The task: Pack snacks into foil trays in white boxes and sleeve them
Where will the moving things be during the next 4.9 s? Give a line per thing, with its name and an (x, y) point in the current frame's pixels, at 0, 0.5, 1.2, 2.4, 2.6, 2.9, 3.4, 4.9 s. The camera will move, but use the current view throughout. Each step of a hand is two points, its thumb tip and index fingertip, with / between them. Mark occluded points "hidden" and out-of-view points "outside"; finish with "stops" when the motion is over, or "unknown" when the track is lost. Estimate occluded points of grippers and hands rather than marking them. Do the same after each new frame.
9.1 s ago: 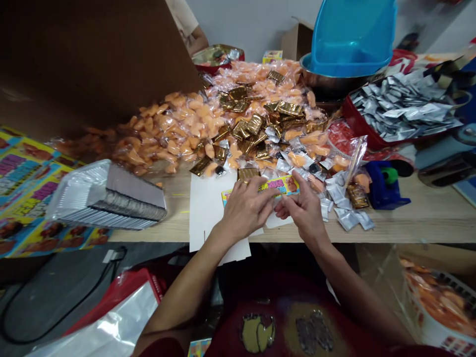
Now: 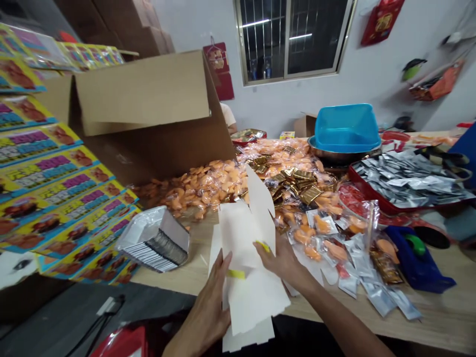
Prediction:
white folding box with yellow flaps: (251, 253) (252, 266) (263, 241) hidden hidden (284, 251) (257, 253) (268, 265)
left hand: (231, 294)/(227, 254) (233, 263)/(233, 268) (250, 274)/(244, 268) (281, 261)/(285, 239) (243, 241)/(254, 226) (257, 284)/(254, 256) (244, 285)/(244, 249) (240, 259)/(236, 256)
right hand: (260, 245)/(259, 235) (287, 315)/(268, 306) (250, 285)/(234, 283) unknown

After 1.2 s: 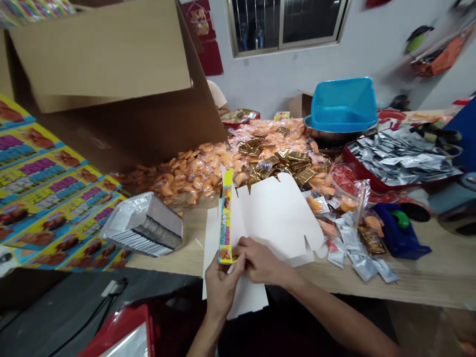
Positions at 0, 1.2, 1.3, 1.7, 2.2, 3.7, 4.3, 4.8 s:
white folding box with yellow flaps: (257, 223) hidden hidden (277, 231) (250, 234) (261, 245) (206, 262) (262, 250)
left hand: (243, 254)/(238, 249) (274, 241)/(278, 220) (235, 224)/(246, 209) (250, 263)/(247, 237) (237, 265)/(236, 232) (234, 241)/(230, 238) (180, 291)/(177, 286) (213, 225)/(215, 231)

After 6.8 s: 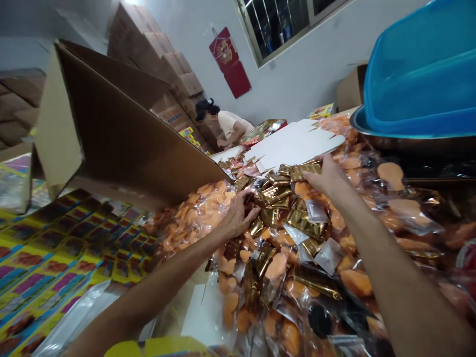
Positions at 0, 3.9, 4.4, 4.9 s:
white folding box with yellow flaps: (164, 349) outside outside outside
stack of flat white box blanks: (294, 145) hidden outside outside
heap of gold sachets and orange snacks: (283, 203) (259, 218) stops
left hand: (259, 208)/(254, 188) outside unknown

